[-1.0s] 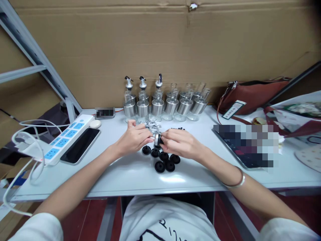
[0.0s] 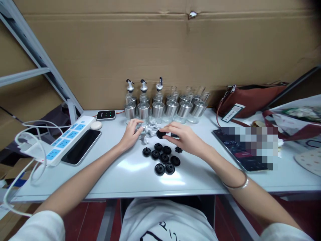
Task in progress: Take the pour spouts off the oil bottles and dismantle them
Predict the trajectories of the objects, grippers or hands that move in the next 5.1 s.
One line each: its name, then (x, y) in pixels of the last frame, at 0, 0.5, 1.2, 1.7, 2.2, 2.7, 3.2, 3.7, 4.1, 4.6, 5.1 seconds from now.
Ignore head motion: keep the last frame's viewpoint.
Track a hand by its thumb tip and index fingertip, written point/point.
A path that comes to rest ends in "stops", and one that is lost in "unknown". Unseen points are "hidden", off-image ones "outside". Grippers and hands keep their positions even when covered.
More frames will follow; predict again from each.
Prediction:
round black stopper: (160, 134) (165, 143) hidden hidden hidden hidden hidden hidden hidden hidden hidden
glass oil bottle with steel sleeve: (159, 100) (159, 100) (159, 100) (159, 100) (159, 100) (159, 100) (159, 100) (159, 100) (159, 100) (159, 98) (184, 63)
silver pour spout: (160, 86) (160, 86) (160, 86) (160, 86) (160, 86) (160, 86) (160, 86) (160, 86) (160, 86) (159, 85) (233, 16)
black spout lever: (161, 80) (161, 80) (161, 80) (161, 80) (161, 80) (161, 80) (161, 80) (161, 80) (161, 80) (160, 80) (250, 5)
bunch of round black stoppers: (162, 159) (162, 159) (155, 160) (153, 161) (153, 165) (154, 162) (155, 163) (156, 164) (162, 163) (163, 159) (160, 158)
left hand: (142, 129)/(143, 124) (148, 140)/(149, 128) (147, 139)/(150, 129) (144, 138)/(148, 127) (142, 136)/(148, 127) (146, 138)/(150, 138) (150, 170)/(147, 154) (156, 170)/(151, 149) (158, 190)/(158, 159) (162, 180)/(161, 154) (156, 157)/(158, 144)
right hand: (164, 135)/(159, 133) (167, 144)/(162, 144) (154, 174)/(149, 148) (153, 177)/(145, 150) (155, 186)/(144, 154) (163, 188)/(155, 147) (155, 178)/(154, 145) (156, 182)/(151, 143) (164, 97)/(167, 88) (155, 90)/(161, 89) (213, 24)/(204, 16)

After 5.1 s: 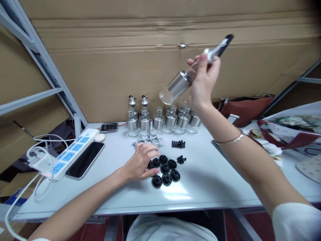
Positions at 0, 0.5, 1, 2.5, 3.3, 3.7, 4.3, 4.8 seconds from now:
glass oil bottle with steel sleeve: (179, 84) (176, 130) (177, 125) (160, 112) stops
silver pour spout: (213, 53) (174, 127) (163, 123) (158, 141) (153, 132) (153, 134) (158, 138) (161, 138)
black spout lever: (224, 46) (173, 124) hidden (161, 142) (172, 135) (176, 140) hidden hidden
small black spout cap: (230, 37) (167, 118) (152, 117) hidden hidden hidden (163, 141) (168, 139)
round black stopper: hidden hidden (171, 124) hidden hidden hidden hidden (156, 139)
left hand: (159, 168)/(160, 155) (172, 127)/(157, 135) (159, 117)/(150, 130) (159, 143)/(157, 141) (153, 134)/(152, 131) (153, 137)/(153, 134) (158, 141)/(157, 138) (165, 141)/(161, 138)
right hand: (199, 58)/(192, 51) (168, 135)/(168, 124) (163, 126)/(165, 113) (157, 144)/(162, 145) (174, 128)/(178, 137) (172, 135)/(174, 136) (164, 140)/(165, 141) (169, 137)/(171, 146)

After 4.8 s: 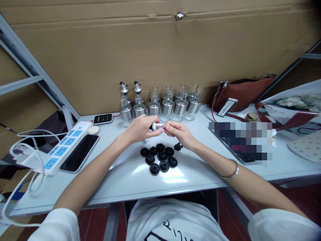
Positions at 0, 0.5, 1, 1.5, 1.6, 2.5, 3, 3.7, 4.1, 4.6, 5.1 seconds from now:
silver pour spout: (157, 126) (154, 125) (151, 122) (150, 122) (150, 122) (151, 124) (155, 128) (157, 147) (159, 143) (153, 145) (153, 144)
small black spout cap: (165, 127) (181, 137) (182, 143) hidden hidden hidden hidden hidden hidden hidden hidden
round black stopper: (151, 127) hidden hidden hidden hidden hidden (150, 130) (156, 140) (161, 148) (157, 144) hidden
left hand: (162, 129)/(157, 126) (157, 127)/(153, 125) (153, 123)/(151, 122) (152, 123)/(150, 122) (152, 123)/(150, 122) (152, 126)/(150, 124) (159, 131)/(155, 128) (159, 150)/(158, 142) (158, 150)/(159, 141) (161, 152)/(158, 140) (159, 143)/(159, 133)
right hand: (165, 124)/(168, 134) (179, 140)/(180, 136) (187, 147)/(181, 145) (179, 154)/(173, 145) (175, 152)/(171, 145) (179, 152)/(177, 147) (182, 153)/(178, 145) (166, 153)/(163, 142) (157, 133)/(158, 140) (158, 139)/(161, 141) (154, 140)/(158, 135)

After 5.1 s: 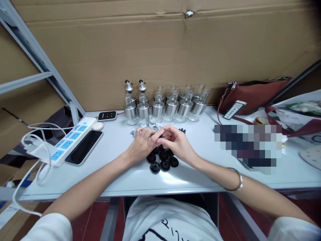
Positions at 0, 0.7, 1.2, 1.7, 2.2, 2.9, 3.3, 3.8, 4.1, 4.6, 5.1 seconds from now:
silver pour spout: (155, 143) (155, 142) (155, 145) (151, 136) (150, 140) (149, 142) (151, 144) (122, 119) (134, 122) (139, 129) hidden
round black stopper: hidden hidden (160, 148) (155, 136) (155, 142) (153, 145) (155, 148) (174, 130) (167, 137) (168, 144) hidden
bunch of round black stoppers: (163, 159) (163, 159) (163, 159) (163, 159) (163, 159) (163, 159) (163, 159) (163, 159) (163, 159) (163, 159) (157, 160)
left hand: (161, 142)/(161, 132) (160, 144)/(151, 144) (156, 140)/(148, 149) (153, 140)/(148, 140) (159, 151)/(147, 142) (147, 131)/(143, 143) (149, 133)/(143, 146) (115, 115)/(118, 127) (131, 125)/(133, 127) (138, 130)/(137, 128) (142, 135)/(139, 135)
right hand: (156, 139)/(160, 135) (155, 140)/(161, 140) (156, 152)/(164, 151) (152, 139)/(159, 139) (151, 136)/(160, 141) (150, 146)/(160, 142) (155, 150)/(164, 153) (178, 140)/(180, 145) (172, 139)/(169, 137) (171, 144)/(166, 144) (164, 148)/(161, 145)

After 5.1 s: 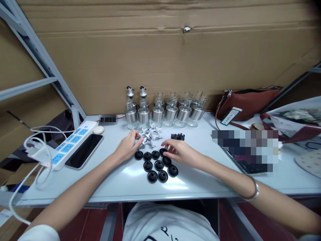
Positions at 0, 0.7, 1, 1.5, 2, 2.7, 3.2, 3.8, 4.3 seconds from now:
left hand: (143, 139)/(139, 139) (146, 167)/(138, 160) (148, 166)/(140, 159) (147, 165)/(146, 155) (145, 169)/(148, 152) (145, 167)/(146, 156) (145, 173)/(146, 154) (145, 176)/(144, 159) (142, 145)/(137, 148)
right hand: (164, 152)/(161, 149) (156, 185)/(152, 150) (156, 187)/(151, 148) (156, 185)/(150, 148) (158, 181)/(150, 155) (160, 183)/(150, 155) (156, 183)/(149, 156) (153, 181)/(147, 152) (145, 95)/(150, 94)

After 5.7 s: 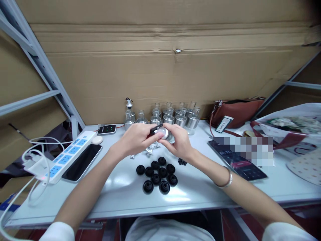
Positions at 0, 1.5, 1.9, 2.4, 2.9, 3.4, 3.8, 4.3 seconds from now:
glass oil bottle with steel sleeve: (170, 136) (140, 117) stops
silver pour spout: (162, 133) (126, 117) (138, 129) (154, 146) (145, 140) (146, 142) (154, 142) (156, 140)
black spout lever: (157, 128) hidden hidden (157, 141) (175, 137) (178, 143) hidden hidden
left hand: (163, 133)/(153, 138) (129, 118)/(123, 120) (152, 131)/(144, 140) (154, 156)/(152, 151) (146, 150)/(143, 144) (149, 152)/(148, 141) (154, 148)/(155, 144) (160, 143)/(157, 141)
right hand: (157, 139)/(156, 127) (136, 108)/(135, 109) (147, 141)/(149, 131) (156, 149)/(157, 144) (175, 133)/(183, 139) (175, 138)/(178, 140) (164, 138)/(165, 142) (163, 137)/(166, 146)

